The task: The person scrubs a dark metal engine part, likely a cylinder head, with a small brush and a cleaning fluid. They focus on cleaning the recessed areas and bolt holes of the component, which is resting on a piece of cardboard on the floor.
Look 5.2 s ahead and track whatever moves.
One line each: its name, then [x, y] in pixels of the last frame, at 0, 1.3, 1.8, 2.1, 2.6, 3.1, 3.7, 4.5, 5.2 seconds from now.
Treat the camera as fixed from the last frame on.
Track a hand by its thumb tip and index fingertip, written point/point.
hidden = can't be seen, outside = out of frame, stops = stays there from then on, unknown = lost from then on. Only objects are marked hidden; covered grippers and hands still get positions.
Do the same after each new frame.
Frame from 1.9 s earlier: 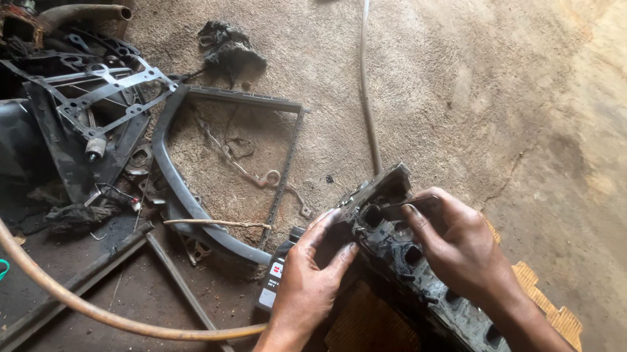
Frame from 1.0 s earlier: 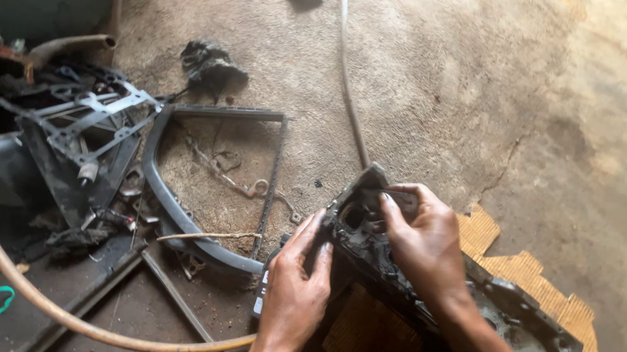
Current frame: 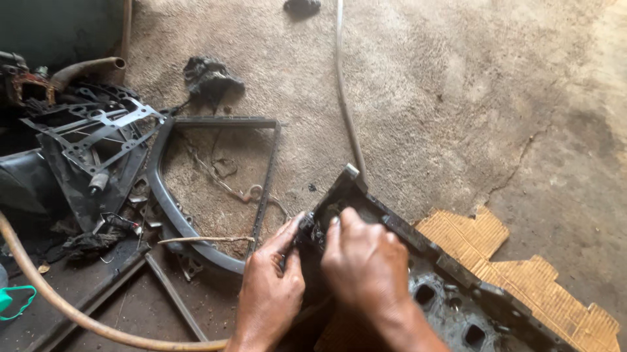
dark metal cylinder head: [419, 286] [379, 276] [381, 277] [382, 277] [383, 275] [380, 279] stops
small dark scrubbing tool: [330, 215] [310, 235] [314, 234] [312, 232] [307, 234] [308, 231] [320, 239] [312, 239] [307, 234]
left hand: [295, 252]/[299, 217] [304, 256]/[311, 258] [311, 244]/[316, 254] [312, 245]/[311, 241] [316, 248]/[316, 238] [316, 247]/[311, 239] [315, 251]/[288, 213] stops
right hand: [341, 222]/[346, 236] [327, 263]/[316, 236] [339, 265]/[323, 231] [338, 256]/[322, 229] [336, 263]/[319, 232] [337, 261]/[315, 224] [343, 266]/[321, 225] [323, 274]/[313, 227] [338, 255]/[319, 228]

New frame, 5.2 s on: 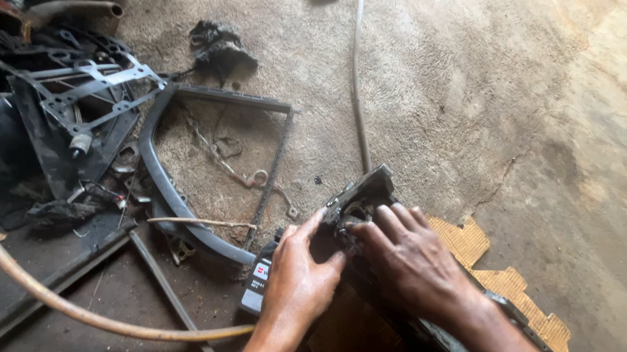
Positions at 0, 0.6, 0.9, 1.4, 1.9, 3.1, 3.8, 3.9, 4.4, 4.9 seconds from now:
dark metal cylinder head: [418, 284] [419, 284] [420, 283] [418, 286] [416, 283] [424, 281] [431, 282] [433, 282] [433, 280] [428, 278]
small dark scrubbing tool: [345, 230] [360, 242] [362, 238] [363, 235] [358, 219] [401, 209] [401, 223] [400, 230] [409, 235] [396, 260]
left hand: [354, 249]/[319, 207] [350, 246]/[319, 201] [350, 261]/[316, 197] [341, 258]/[324, 223] [346, 242]/[348, 232] [355, 234]/[352, 188] [370, 276]/[344, 187] [371, 273]/[344, 190] [367, 269]/[342, 190] [384, 273]/[395, 273]
right hand: [376, 255]/[360, 225] [381, 261]/[365, 233] [374, 276]/[359, 240] [382, 251]/[363, 236] [370, 229]/[368, 223] [406, 227]/[406, 171] [395, 233]/[397, 213] [399, 233]/[404, 212] [405, 249]/[408, 225] [406, 266]/[409, 249]

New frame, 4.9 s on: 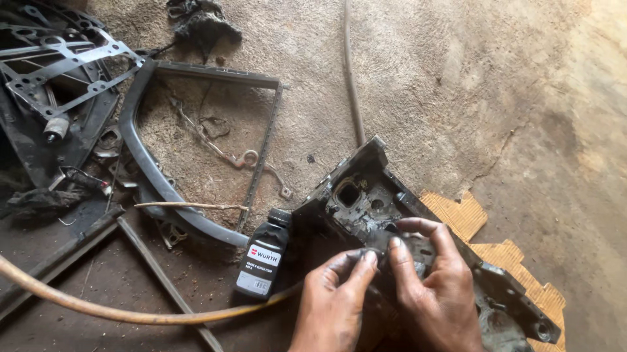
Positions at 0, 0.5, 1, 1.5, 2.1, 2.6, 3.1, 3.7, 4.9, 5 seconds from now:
dark metal cylinder head: [419, 262] [419, 262] [407, 266] [405, 265] [407, 267] [403, 263] [409, 264] [410, 265] [414, 269] [414, 271]
small dark scrubbing tool: [384, 244] [376, 238] [384, 225] [343, 217] [354, 219] [349, 211] [387, 208] [402, 208] [384, 236] [373, 227]
left hand: [372, 258]/[383, 257] [362, 247]/[375, 248] [341, 236]/[340, 210] [347, 235]/[350, 232] [342, 242]/[354, 235] [318, 233]/[330, 213] [327, 238]/[320, 217] [371, 265]/[315, 176] [358, 254]/[316, 178] [357, 254]/[316, 178]
right hand: [394, 250]/[398, 233] [385, 239]/[395, 231] [402, 242]/[391, 225] [381, 223]/[342, 217] [395, 227]/[360, 215] [381, 221]/[361, 205] [390, 210]/[399, 215] [401, 216]/[408, 216] [416, 254]/[378, 223] [414, 252]/[377, 222]

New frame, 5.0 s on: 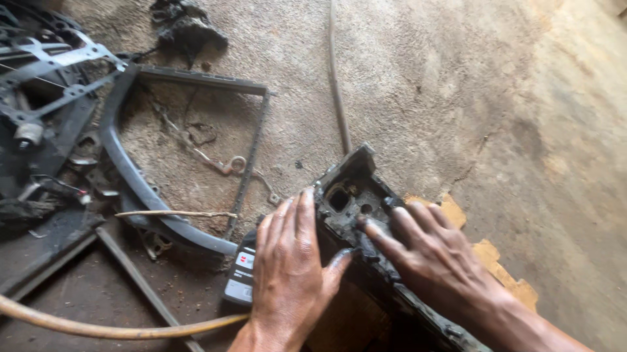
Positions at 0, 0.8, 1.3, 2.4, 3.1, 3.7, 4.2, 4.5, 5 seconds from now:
small dark scrubbing tool: [363, 229] [393, 214] [366, 228] [363, 207] [360, 203] [362, 202] [359, 204] [363, 209] [364, 206]
right hand: [404, 251]/[367, 224] [390, 224]/[391, 227] [378, 222]/[371, 221] [380, 227]/[365, 212] [382, 239]/[367, 212] [384, 226]/[368, 205] [380, 221]/[367, 203] [383, 228]/[360, 207] [389, 226]/[368, 210]

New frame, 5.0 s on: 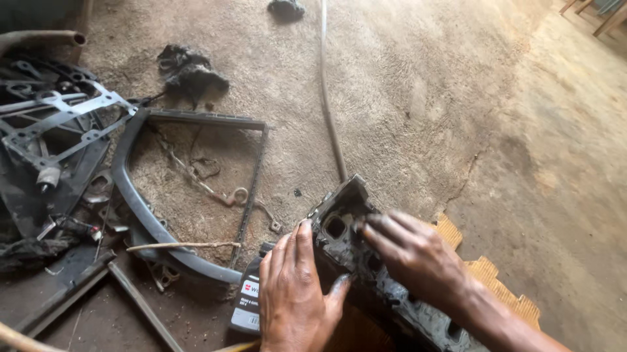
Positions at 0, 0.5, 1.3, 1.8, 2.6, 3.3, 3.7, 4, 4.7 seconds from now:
small dark scrubbing tool: [361, 227] [361, 227] [368, 218] [363, 234] [358, 228] [339, 231] [360, 215] [360, 214] [379, 208]
left hand: [345, 282]/[304, 213] [348, 284]/[304, 216] [349, 276]/[307, 211] [348, 281]/[308, 209] [349, 278]/[308, 211] [352, 282]/[309, 214] [338, 280]/[301, 214] [334, 275]/[304, 215] [317, 263]/[296, 220]
right hand: [385, 246]/[364, 231] [383, 241]/[361, 227] [360, 235]/[364, 237] [365, 240]/[363, 235] [354, 250]/[353, 243] [346, 250]/[341, 247] [366, 207]/[361, 226] [361, 204]/[353, 230] [393, 208]/[378, 231]

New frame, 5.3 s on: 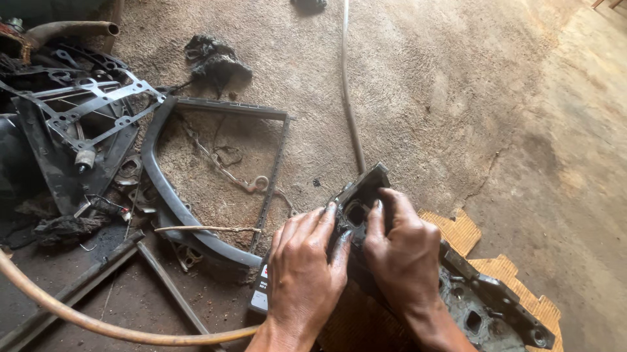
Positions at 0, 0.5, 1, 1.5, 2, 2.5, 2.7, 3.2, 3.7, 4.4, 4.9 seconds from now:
small dark scrubbing tool: [386, 210] [370, 200] [380, 194] [369, 197] [350, 208] [349, 206] [390, 187] [392, 187] [391, 186] [388, 198] [384, 212]
left hand: [343, 237]/[329, 209] [324, 239]/[326, 204] [324, 245]/[326, 207] [326, 245]/[325, 206] [323, 244]/[324, 205] [321, 244]/[326, 203] [322, 248]/[326, 206] [329, 246]/[330, 207] [329, 242]/[328, 203] [361, 249]/[325, 198] [366, 260]/[327, 199]
right hand: [378, 207]/[379, 190] [373, 207]/[367, 199] [389, 198]/[381, 195] [376, 202]/[363, 202] [364, 213]/[354, 206] [362, 210]/[353, 205] [398, 193]/[386, 184] [406, 192]/[382, 184] [402, 192]/[385, 183] [397, 203]/[389, 192] [392, 211]/[384, 207]

